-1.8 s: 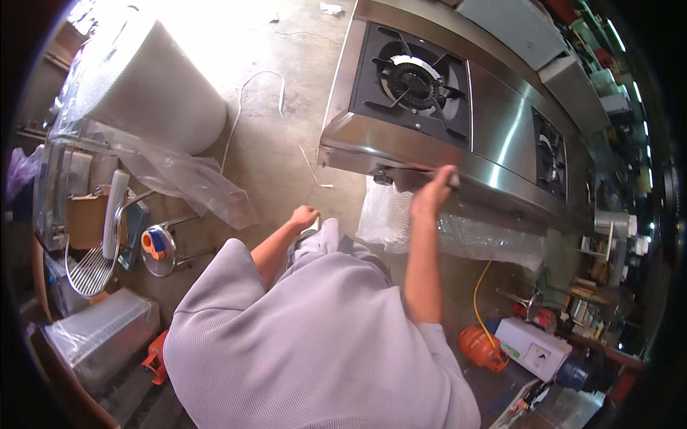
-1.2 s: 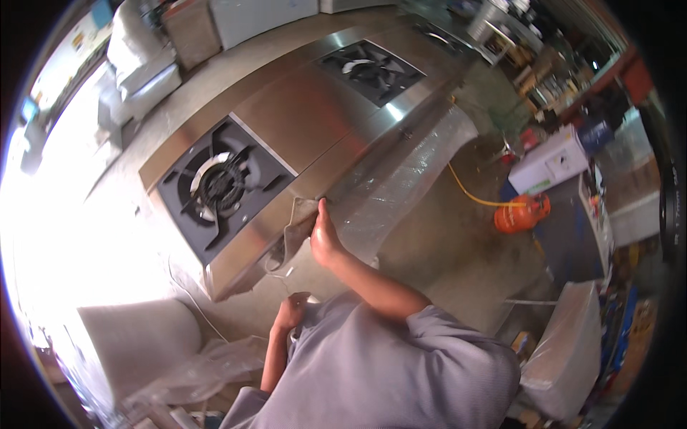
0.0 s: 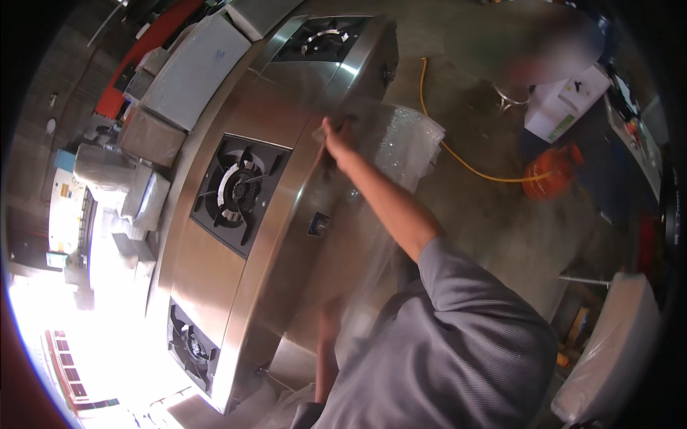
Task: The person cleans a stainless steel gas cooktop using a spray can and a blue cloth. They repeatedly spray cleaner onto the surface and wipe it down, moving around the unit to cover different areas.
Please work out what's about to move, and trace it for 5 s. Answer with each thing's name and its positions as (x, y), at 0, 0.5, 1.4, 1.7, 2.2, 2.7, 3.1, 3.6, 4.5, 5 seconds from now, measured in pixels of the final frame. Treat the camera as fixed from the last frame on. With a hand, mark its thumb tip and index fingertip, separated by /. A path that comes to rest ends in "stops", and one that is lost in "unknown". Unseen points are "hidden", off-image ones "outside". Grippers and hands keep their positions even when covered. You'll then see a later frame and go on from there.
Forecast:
grey rag: (339, 128) (325, 170) (457, 158) (529, 159) (607, 187) (639, 167) (649, 163) stops
left hand: (336, 308)/(340, 298) (343, 308)/(342, 303) (471, 161)/(475, 167) (520, 161)/(524, 170) (623, 179)/(620, 187) (649, 159)/(648, 165) (662, 192)/(662, 187) unknown
right hand: (323, 117)/(344, 119) (322, 189)/(325, 178) (484, 165)/(480, 169) (546, 156)/(541, 153) (627, 209)/(624, 210) (646, 258)/(643, 258) (647, 266)/(643, 267) (655, 268)/(652, 267) unknown

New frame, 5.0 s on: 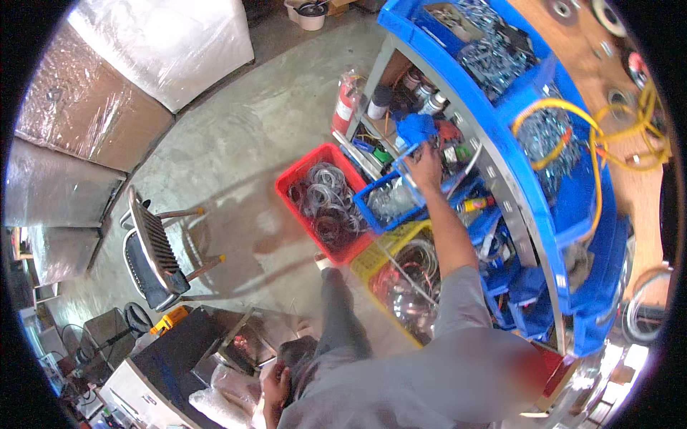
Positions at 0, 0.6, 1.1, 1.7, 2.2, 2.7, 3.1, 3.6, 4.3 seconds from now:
blue cloth: (415, 130) (388, 132) outside outside outside hidden hidden hidden hidden
left hand: (285, 369)/(281, 363) (295, 360)/(292, 359) (306, 388)/(273, 381) outside outside outside outside outside outside
right hand: (404, 158)/(424, 141) (408, 149)/(408, 122) (291, 395)/(265, 399) outside outside outside outside outside outside

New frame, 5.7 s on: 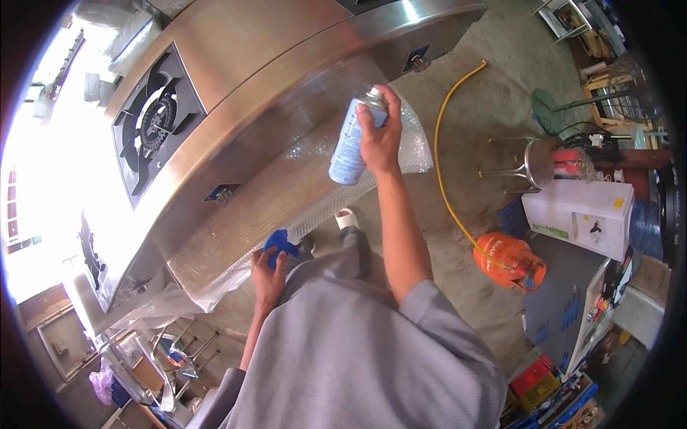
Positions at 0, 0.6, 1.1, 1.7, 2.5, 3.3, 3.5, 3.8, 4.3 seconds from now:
blue cloth: (279, 246) (280, 246) (279, 246) (277, 245) (283, 241) (274, 239) (265, 220) (295, 200) (271, 120)
light blue spray can: (356, 139) (340, 169) (348, 169) (447, 87) (408, 38) (239, 12) stops
left hand: (281, 254)/(274, 248) (283, 256)/(275, 251) (281, 256)/(275, 250) (278, 254)/(272, 248) (284, 248)/(282, 245) (275, 251)/(275, 245) (276, 241)/(269, 224) (333, 250)/(324, 203) (258, 266)/(258, 236)
right hand: (358, 108)/(373, 90) (343, 138)/(357, 122) (351, 140)/(368, 126) (463, 57)/(478, 58) (407, 7)/outside outside (327, 131)/(320, 130) (309, 204)/(296, 195) (240, 137)/(278, 110)

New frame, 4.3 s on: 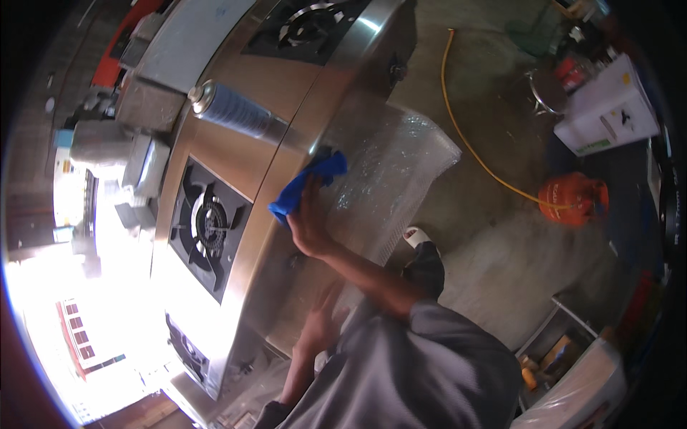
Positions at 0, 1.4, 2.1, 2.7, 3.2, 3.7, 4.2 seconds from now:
blue cloth: (307, 184) (370, 92) (362, 67) (304, 218) (290, 232) (280, 238) (278, 231)
left hand: (349, 308)/(340, 283) (360, 268)/(346, 242) (360, 274)/(346, 246) (361, 279)/(347, 254) (359, 278)/(348, 254) (360, 287)/(346, 259) (357, 283)/(343, 256)
right hand: (289, 209)/(308, 174) (337, 99)/(358, 85) (318, 90)/(346, 66) (329, 201)/(338, 171) (272, 238)/(277, 201) (258, 260)/(259, 223) (259, 268)/(258, 231)

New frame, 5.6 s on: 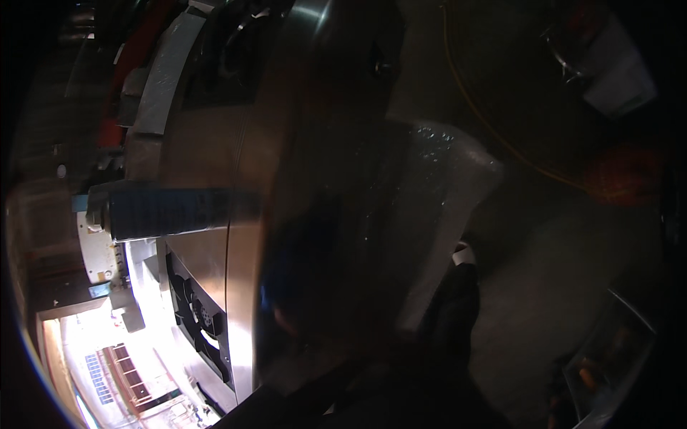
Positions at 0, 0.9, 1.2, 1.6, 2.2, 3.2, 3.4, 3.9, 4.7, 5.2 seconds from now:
blue cloth: (281, 281) (365, 36) outside (323, 116) (329, 111) (331, 100) (324, 117) (267, 398) (261, 369) (200, 350)
light blue spray can: (161, 212) (161, 212) (161, 212) (161, 212) (190, 334) (326, 402) (320, 416) outside outside outside
right hand: (381, 203)/(385, 172) (344, 50)/(367, 35) outside (302, 139)/(321, 100) (299, 129)/(320, 88) (302, 106)/(322, 80) (290, 125)/(315, 97) (263, 400)/(260, 388) (261, 373)/(250, 360) (214, 365)/(201, 354)

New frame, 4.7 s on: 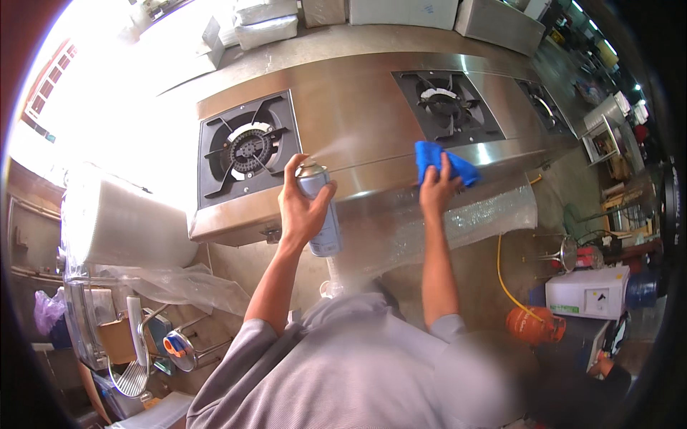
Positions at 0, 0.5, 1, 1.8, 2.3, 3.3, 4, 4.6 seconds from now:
blue cloth: (444, 164) (356, 96) (340, 71) (385, 91) (417, 145) (306, 218) (247, 235) (281, 225)
light blue spray can: (319, 208) (297, 221) (309, 246) (314, 249) (258, 274) (221, 300) (170, 285) (212, 267)
left hand: (329, 186)/(304, 158) (308, 202)/(272, 178) (323, 231)/(286, 209) (330, 239)/(299, 215) (262, 262)/(234, 250) (228, 304)/(215, 286) (180, 293)/(164, 274) (210, 284)/(212, 255)
right hand: (429, 166)/(443, 153) (340, 114)/(334, 96) (317, 89)/(317, 76) (357, 119)/(357, 101) (400, 154)/(408, 138) (298, 203)/(331, 214) (244, 242)/(263, 226) (269, 234)/(286, 223)

